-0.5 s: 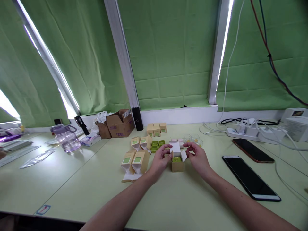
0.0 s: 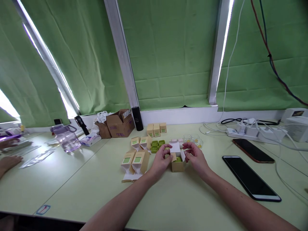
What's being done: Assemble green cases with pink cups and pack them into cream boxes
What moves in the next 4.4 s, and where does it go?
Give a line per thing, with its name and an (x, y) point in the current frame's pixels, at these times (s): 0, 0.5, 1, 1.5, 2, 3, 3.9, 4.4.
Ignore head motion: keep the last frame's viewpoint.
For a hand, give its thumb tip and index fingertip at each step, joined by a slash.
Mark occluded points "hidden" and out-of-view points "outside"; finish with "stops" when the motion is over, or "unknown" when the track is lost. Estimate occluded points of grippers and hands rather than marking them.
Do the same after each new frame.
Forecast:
right hand: (184, 152)/(183, 147) (180, 152)/(181, 148) (179, 155)/(180, 148) (179, 155)/(180, 148) (179, 154)/(180, 149) (181, 158)/(181, 159) (181, 161)/(181, 164) (181, 163)/(183, 167)

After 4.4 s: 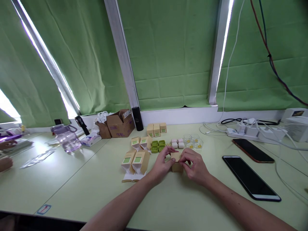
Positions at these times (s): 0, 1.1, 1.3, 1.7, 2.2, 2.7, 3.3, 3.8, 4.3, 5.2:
cream cardboard box: (177, 162) (179, 158) (179, 157) (179, 156) (179, 156) (180, 156) (166, 130) (165, 133) (165, 130) (165, 130)
left hand: (176, 160)/(175, 152) (169, 155)/(170, 148) (169, 154)/(169, 148) (167, 150)/(168, 149) (170, 154)/(171, 147) (180, 158)/(184, 146) (166, 130)/(169, 122) (166, 135)/(169, 128) (169, 142)/(169, 136) (170, 138)/(168, 132)
right hand: (181, 163)/(183, 167) (185, 159)/(179, 150) (186, 154)/(182, 147) (187, 151)/(185, 145) (189, 155)/(185, 150) stops

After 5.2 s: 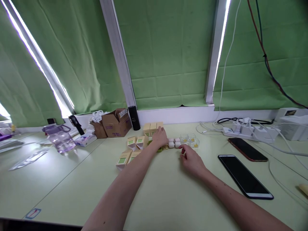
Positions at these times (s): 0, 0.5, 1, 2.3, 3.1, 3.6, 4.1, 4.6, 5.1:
green case shell: (158, 149) (158, 149) (158, 149) (160, 148) (174, 149) (175, 147) (172, 148) (173, 149) (171, 152)
left hand: (166, 138)/(164, 132) (166, 137)/(164, 131) (155, 142)/(157, 141) (153, 154)/(158, 155) (163, 151)/(169, 147) (171, 149)/(174, 141) (169, 148)/(171, 147) (168, 153)/(170, 148) (167, 157)/(173, 147)
right hand: (183, 156)/(180, 150) (184, 157)/(179, 150) (183, 158)/(178, 151) (181, 157)/(177, 152) (176, 153)/(177, 143) (179, 148)/(179, 141) (175, 154)/(174, 143) (175, 152)/(175, 146) (174, 152)/(173, 148)

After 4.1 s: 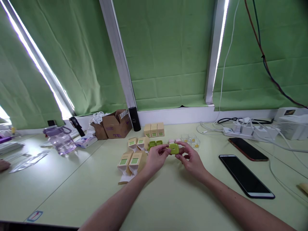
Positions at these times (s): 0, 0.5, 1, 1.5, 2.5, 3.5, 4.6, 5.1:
green case shell: (174, 149) (175, 149) (172, 153) (163, 145) (163, 143) (168, 147) (169, 149) (172, 152)
small cream plastic ring: hidden hidden hidden hidden hidden (179, 146) (178, 147) (174, 152)
left hand: (171, 149)/(172, 148) (169, 153)/(172, 148) (169, 157)/(174, 147) (165, 150)/(162, 140) (165, 149)/(162, 138) (171, 153)/(167, 142) (171, 155)/(167, 144) (173, 159)/(172, 147)
right hand: (176, 155)/(175, 144) (177, 153)/(176, 146) (175, 152)/(174, 149) (177, 160)/(170, 154) (174, 158)/(169, 158) (181, 143)/(180, 147) (178, 149)/(177, 146) (179, 151)/(175, 151)

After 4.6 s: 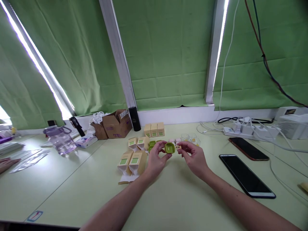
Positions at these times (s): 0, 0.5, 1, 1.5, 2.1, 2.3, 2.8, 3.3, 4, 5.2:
green case shell: (169, 148) (172, 152) (172, 153) (173, 154) (172, 151) (171, 150) (174, 149) stops
small cream plastic ring: (178, 147) (175, 151) hidden hidden hidden (172, 150) hidden hidden hidden (170, 151)
left hand: (171, 155)/(167, 144) (173, 158)/(172, 146) (173, 159)/(173, 148) (174, 160)/(175, 149) (172, 157)/(173, 146) (171, 156)/(171, 144) (170, 154)/(169, 145) (172, 151)/(171, 152) stops
right hand: (178, 148)/(177, 146) (179, 151)/(175, 151) (178, 151)/(176, 154) (178, 152)/(176, 155) (179, 155)/(173, 150) (179, 156)/(173, 144) (180, 155)/(174, 142) (179, 155)/(173, 145) stops

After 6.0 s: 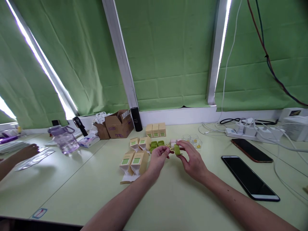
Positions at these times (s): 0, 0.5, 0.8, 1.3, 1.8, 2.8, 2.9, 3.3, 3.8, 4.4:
left hand: (172, 148)/(171, 151) (172, 155)/(172, 143) (173, 156)/(174, 146) (172, 155)/(173, 145) (173, 155)/(173, 145) (173, 155)/(173, 144) (172, 154)/(172, 144) (169, 154)/(172, 144) (174, 158)/(175, 143) (174, 158)/(177, 147)
right hand: (181, 154)/(176, 144) (181, 154)/(176, 144) (180, 155)/(175, 150) (180, 154)/(173, 150) (180, 154)/(174, 152) (180, 155)/(173, 150) (180, 155)/(174, 150) (182, 146)/(181, 149) (181, 146)/(182, 153) (182, 145)/(182, 154)

